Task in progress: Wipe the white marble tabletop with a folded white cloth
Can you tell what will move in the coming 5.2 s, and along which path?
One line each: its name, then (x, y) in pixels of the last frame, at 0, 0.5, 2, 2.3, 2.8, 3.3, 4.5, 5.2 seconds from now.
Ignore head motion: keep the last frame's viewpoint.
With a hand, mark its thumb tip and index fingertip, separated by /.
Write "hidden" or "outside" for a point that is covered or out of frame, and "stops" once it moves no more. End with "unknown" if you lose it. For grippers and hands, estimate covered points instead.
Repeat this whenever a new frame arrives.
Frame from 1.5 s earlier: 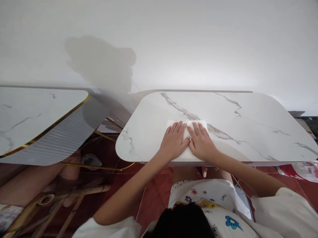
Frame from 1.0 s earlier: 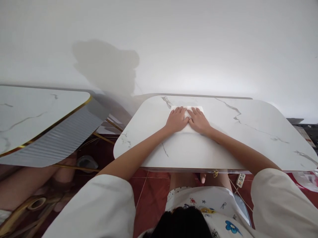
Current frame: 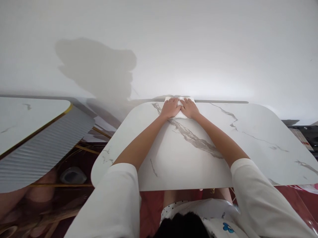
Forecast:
folded white cloth: (180, 107) (189, 105) (191, 142) (191, 161) (198, 165) (199, 140) (194, 106) (199, 106)
left hand: (179, 105)/(180, 101) (189, 103)/(190, 100) (190, 144)/(192, 132) (191, 161)/(191, 145) (200, 165)/(198, 148) (199, 140)/(202, 129) (194, 106)/(196, 100) (200, 104)/(200, 99)
right hand: (183, 106)/(181, 100) (192, 104)/(190, 99) (193, 144)/(191, 132) (195, 162)/(192, 146) (203, 167)/(199, 150) (202, 141)/(199, 128) (195, 105)/(194, 99) (201, 104)/(200, 99)

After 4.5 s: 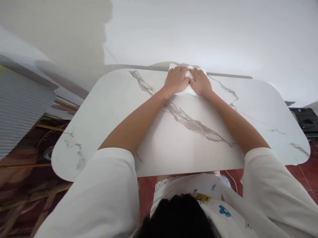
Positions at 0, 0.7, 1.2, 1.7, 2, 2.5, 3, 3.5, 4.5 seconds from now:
folded white cloth: (187, 79) (193, 79) (194, 94) (196, 111) (195, 137) (207, 147) (205, 129) (199, 98) (196, 79)
left hand: (186, 78)/(189, 71) (194, 77)/(195, 70) (194, 92)/(196, 85) (195, 110)/(197, 101) (195, 136)/(194, 120) (209, 148)/(206, 130) (207, 130)/(206, 117) (201, 96)/(202, 91) (200, 77)/(199, 74)
right hand: (188, 78)/(187, 69) (196, 77)/(195, 70) (199, 92)/(197, 82) (200, 110)/(198, 98) (200, 136)/(197, 119) (213, 147)/(208, 131) (211, 131)/(207, 116) (204, 96)/(201, 88) (203, 76)/(197, 71)

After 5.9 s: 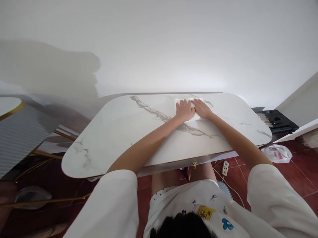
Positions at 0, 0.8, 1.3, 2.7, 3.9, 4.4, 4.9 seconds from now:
folded white cloth: (191, 109) (195, 143) (203, 136) (191, 99) (200, 113) (208, 129) (217, 138)
left hand: (192, 107)/(190, 103) (197, 144)/(194, 130) (206, 136)/(203, 125) (194, 97)/(192, 95) (204, 111)/(201, 105) (212, 128)/(208, 118) (225, 138)/(219, 126)
right hand: (194, 106)/(190, 101) (201, 141)/(194, 129) (209, 133)/(204, 124) (196, 96)/(192, 93) (204, 109)/(200, 104) (213, 126)/(208, 117) (224, 135)/(216, 124)

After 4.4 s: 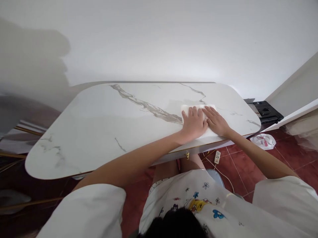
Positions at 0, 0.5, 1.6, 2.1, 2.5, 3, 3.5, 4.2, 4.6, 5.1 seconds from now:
folded white cloth: (200, 121) (209, 129) (192, 91) (190, 88) (195, 88) (197, 93) (199, 101) (210, 123) (212, 127) (214, 114)
left hand: (204, 119)/(200, 109) (217, 129)/(211, 117) (197, 89)/(194, 84) (195, 85)/(192, 81) (200, 85)/(197, 81) (202, 90)/(198, 86) (204, 98)/(200, 92) (216, 123)/(210, 112) (220, 125)/(213, 114) (220, 113)/(215, 105)
right hand: (205, 117)/(200, 109) (216, 126)/(209, 115) (195, 87)/(192, 84) (194, 84)/(190, 81) (199, 83)/(196, 81) (201, 90)/(196, 85) (204, 97)/(199, 93) (215, 120)/(208, 111) (219, 122)/(211, 114) (220, 110)/(214, 104)

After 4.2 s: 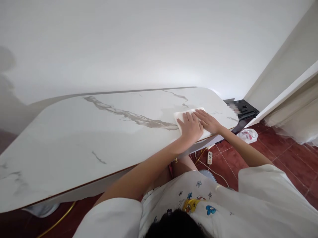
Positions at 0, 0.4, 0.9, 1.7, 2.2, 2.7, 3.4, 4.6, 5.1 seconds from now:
folded white cloth: (194, 124) (197, 127) (198, 115) (180, 95) (178, 93) (181, 92) (184, 100) (199, 126) (207, 119)
left hand: (199, 123)/(193, 113) (203, 124)/(196, 116) (202, 113)/(197, 107) (185, 93)/(183, 90) (182, 91)/(180, 89) (186, 90)/(182, 87) (190, 98)/(186, 95) (202, 125)/(198, 115) (212, 117)/(205, 110)
right hand: (198, 121)/(191, 113) (202, 122)/(194, 115) (202, 111)/(196, 106) (186, 93)/(182, 89) (183, 91)/(178, 87) (187, 90)/(182, 86) (190, 97)/(186, 93) (202, 122)/(196, 114) (210, 115)/(204, 109)

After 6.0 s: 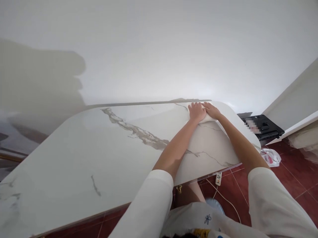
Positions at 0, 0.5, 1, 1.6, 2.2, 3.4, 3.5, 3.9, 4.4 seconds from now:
folded white cloth: (201, 111) (197, 106) (197, 104) (202, 110) (211, 126) (230, 142) (229, 139) (215, 121) (203, 108)
left hand: (203, 107)/(201, 106) (199, 102)/(198, 100) (202, 101)/(200, 100) (206, 106)/(203, 104) (216, 123)/(212, 116) (238, 140)/(231, 129) (237, 137)/(231, 127) (221, 118)/(216, 113) (208, 104)/(206, 101)
right hand: (204, 107)/(200, 103) (201, 102)/(198, 98) (203, 101)/(199, 98) (207, 106)/(203, 102) (215, 121)/(209, 115) (236, 137)/(228, 129) (235, 135)/(227, 126) (219, 117)/(214, 112) (209, 104)/(205, 100)

